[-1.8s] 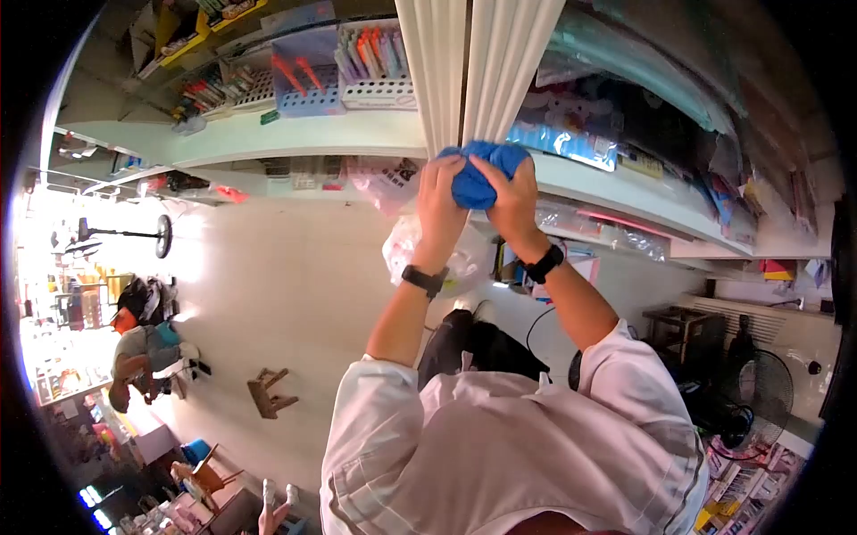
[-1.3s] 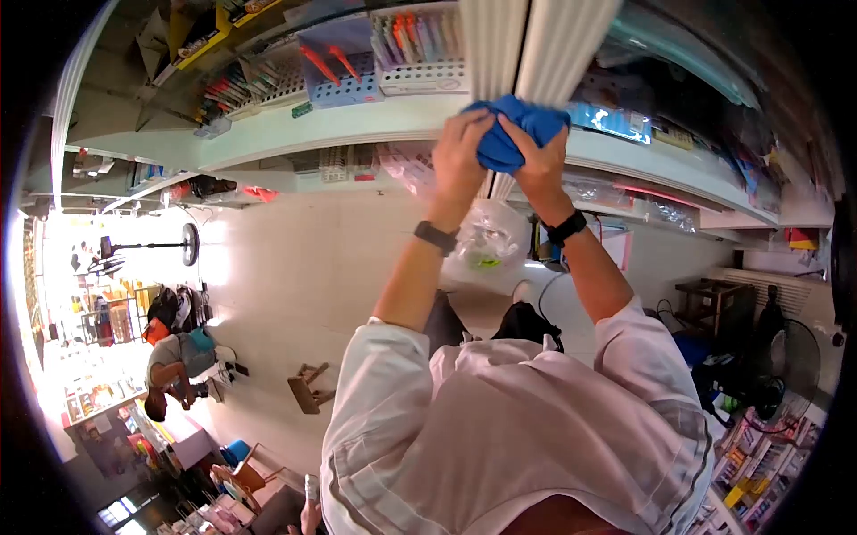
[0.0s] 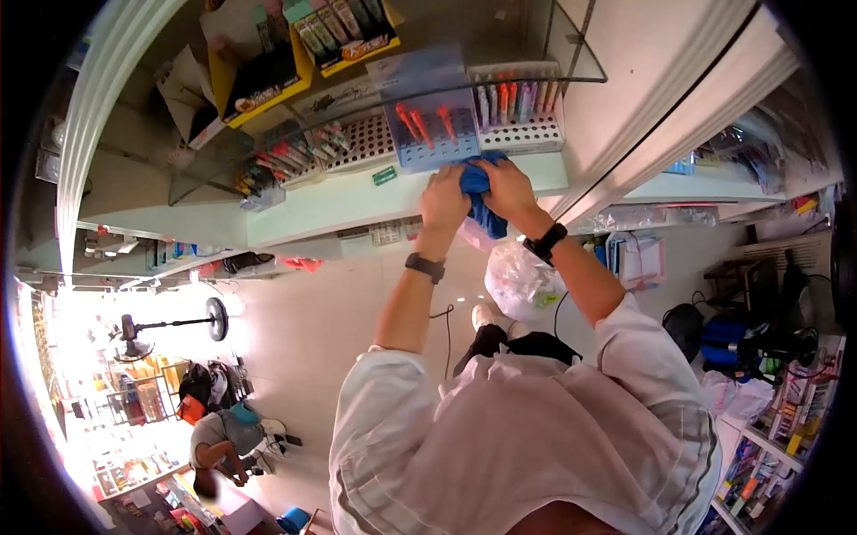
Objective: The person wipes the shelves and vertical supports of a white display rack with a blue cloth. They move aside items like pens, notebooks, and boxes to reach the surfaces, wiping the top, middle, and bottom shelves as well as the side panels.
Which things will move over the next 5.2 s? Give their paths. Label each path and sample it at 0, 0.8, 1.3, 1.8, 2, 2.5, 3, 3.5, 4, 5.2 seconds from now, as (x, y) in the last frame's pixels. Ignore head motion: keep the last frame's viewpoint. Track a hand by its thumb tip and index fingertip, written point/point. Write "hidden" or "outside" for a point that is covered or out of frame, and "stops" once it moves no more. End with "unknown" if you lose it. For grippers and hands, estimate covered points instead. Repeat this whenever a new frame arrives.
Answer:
blue cloth: (479, 187) (517, 40) (462, 52) (467, 80) (475, 55) (463, 75) (508, 78) (527, 61) (505, 66) (346, 119)
left hand: (461, 194)/(464, 170) (482, 48)/(492, 18) (419, 39)/(431, 26) (422, 82)/(435, 59) (436, 41)/(445, 29) (419, 65)/(429, 50) (457, 66)/(471, 53) (490, 27)/(494, 23) (470, 37)/(476, 22) (312, 129)/(318, 105)
right hand: (488, 192)/(477, 165) (540, 40)/outside (479, 36)/(456, 12) (479, 73)/(453, 40) (477, 38)/(459, 10) (468, 64)/(444, 34) (507, 70)/(489, 32) (536, 46)/(527, 18) (513, 47)/(500, 18) (352, 116)/(333, 78)

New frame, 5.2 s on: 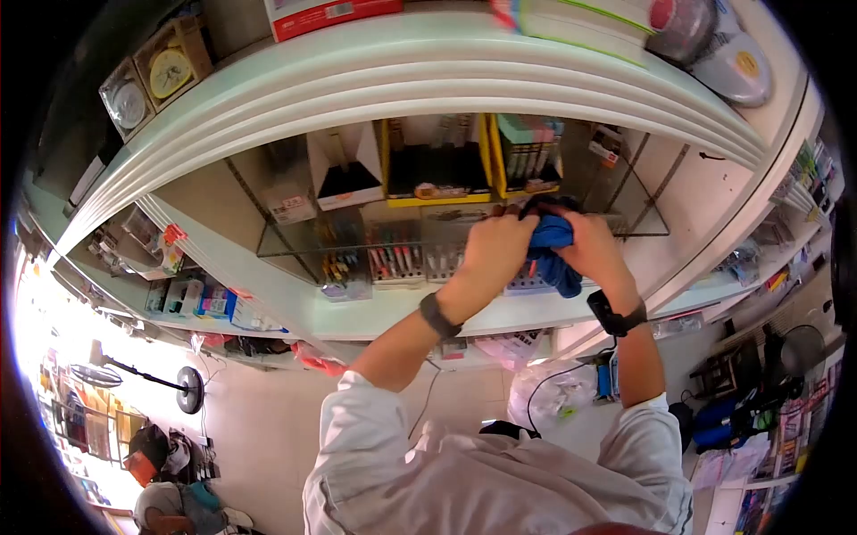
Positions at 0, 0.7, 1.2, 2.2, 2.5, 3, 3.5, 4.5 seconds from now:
blue cloth: (550, 242) (408, 254) (328, 258) (402, 315) (419, 336) (415, 316) (417, 318) (423, 311)
left hand: (515, 241)/(526, 223) (371, 263)/(383, 230) (308, 258)/(307, 235) (391, 325)/(395, 300) (399, 342)/(407, 323) (399, 323)/(404, 302) (400, 328)/(406, 309) (408, 315)/(414, 297)
right hand: (551, 241)/(544, 207) (407, 264)/(403, 223) (330, 246)/(327, 217) (411, 324)/(399, 297) (425, 342)/(413, 318) (420, 323)/(409, 301) (423, 324)/(411, 303) (429, 312)/(421, 297)

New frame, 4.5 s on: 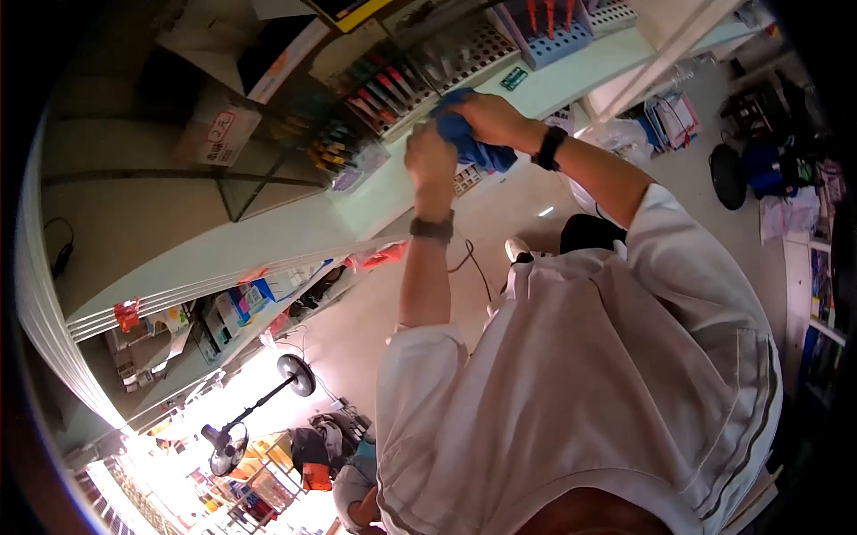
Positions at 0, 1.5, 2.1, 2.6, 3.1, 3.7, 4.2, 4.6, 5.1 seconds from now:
blue cloth: (459, 132) (447, 149) (476, 145) (513, 125) (608, 78) (608, 78) (669, 61) (696, 35) (714, 23)
left hand: (444, 148)/(437, 125) (434, 171)/(430, 156) (460, 166)/(456, 145) (503, 153)/(495, 130) (597, 95)/(593, 75) (591, 103)/(596, 84) (655, 73)/(660, 52) (686, 42)/(699, 26) (700, 28)/(711, 12)
right hand: (468, 129)/(447, 118) (456, 152)/(435, 140) (483, 141)/(472, 137) (522, 132)/(512, 124) (616, 85)/(601, 65) (618, 90)/(606, 72) (673, 71)/(670, 46) (687, 43)/(699, 28) (712, 29)/(721, 13)

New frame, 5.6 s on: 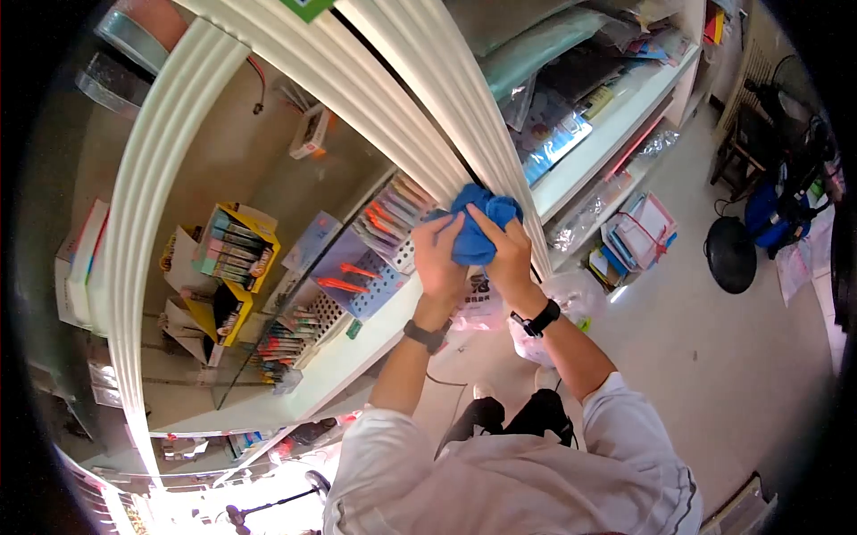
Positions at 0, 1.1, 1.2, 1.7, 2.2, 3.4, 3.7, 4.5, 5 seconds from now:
blue cloth: (477, 225) (508, 213) (499, 201) (494, 282) (379, 347) (312, 400) (300, 405) (380, 342) (362, 366)
left hand: (462, 241)/(461, 213) (506, 234)/(492, 195) (500, 219)/(480, 181) (475, 296)/(480, 265) (373, 368)/(370, 351) (313, 411)/(305, 400) (299, 419)/(294, 409) (375, 355)/(368, 341) (357, 383)/(350, 367)
right hand: (478, 235)/(470, 203) (513, 219)/(506, 191) (502, 208)/(493, 174) (496, 285)/(487, 255) (388, 357)/(366, 345) (321, 410)/(304, 399) (307, 414)/(295, 406) (385, 353)/(366, 341) (364, 376)/(352, 367)

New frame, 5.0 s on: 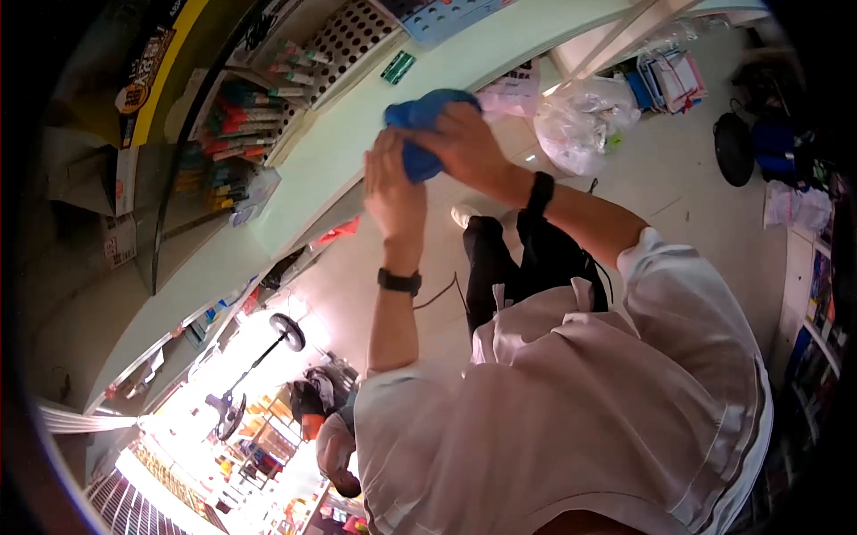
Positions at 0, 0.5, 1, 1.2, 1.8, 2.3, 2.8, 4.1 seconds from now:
blue cloth: (423, 130) (364, 167) (331, 177) (302, 206) (322, 193) (307, 223) (316, 207) (512, 189)
left hand: (402, 165)/(400, 134) (355, 204)/(344, 176) (323, 207)/(306, 182) (299, 234)/(282, 216) (319, 215)/(305, 195) (305, 235)/(297, 226) (315, 218)/(301, 205) (503, 201)/(501, 186)
right hand: (427, 148)/(404, 133) (379, 184)/(345, 172) (343, 191)/(310, 173) (316, 220)/(284, 205) (335, 212)/(304, 187) (314, 231)/(287, 215) (326, 218)/(303, 197) (514, 206)/(507, 187)

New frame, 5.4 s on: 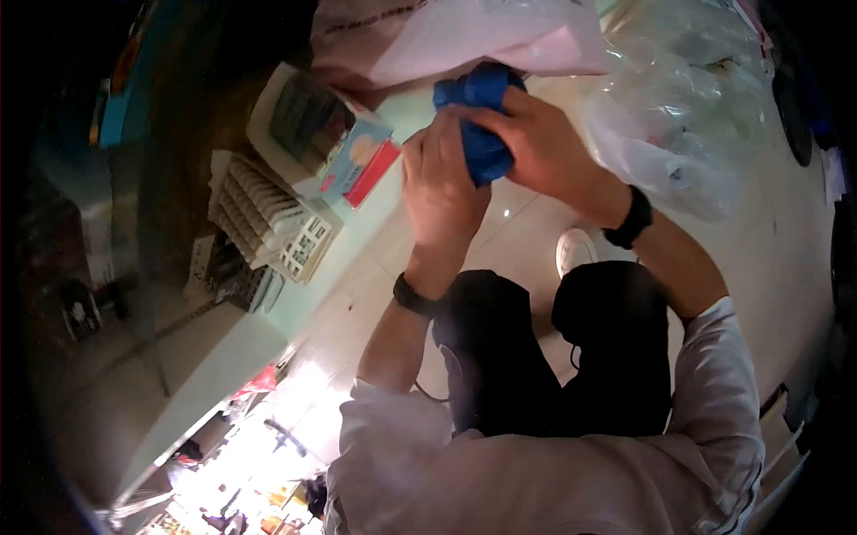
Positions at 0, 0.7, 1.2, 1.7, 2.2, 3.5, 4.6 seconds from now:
blue cloth: (483, 120) (424, 226) (325, 311) (307, 319) (303, 322) (329, 303) (497, 111)
left hand: (468, 166)/(456, 114) (409, 247)/(397, 222) (330, 333)/(311, 321) (317, 338)/(296, 329) (313, 342)/(293, 333) (337, 319)/(321, 312) (482, 143)/(474, 124)
right hand: (487, 146)/(454, 105) (445, 228)/(400, 206) (350, 321)/(312, 314) (330, 324)/(302, 319) (324, 329)/(299, 323) (350, 316)/(333, 312) (506, 134)/(482, 100)

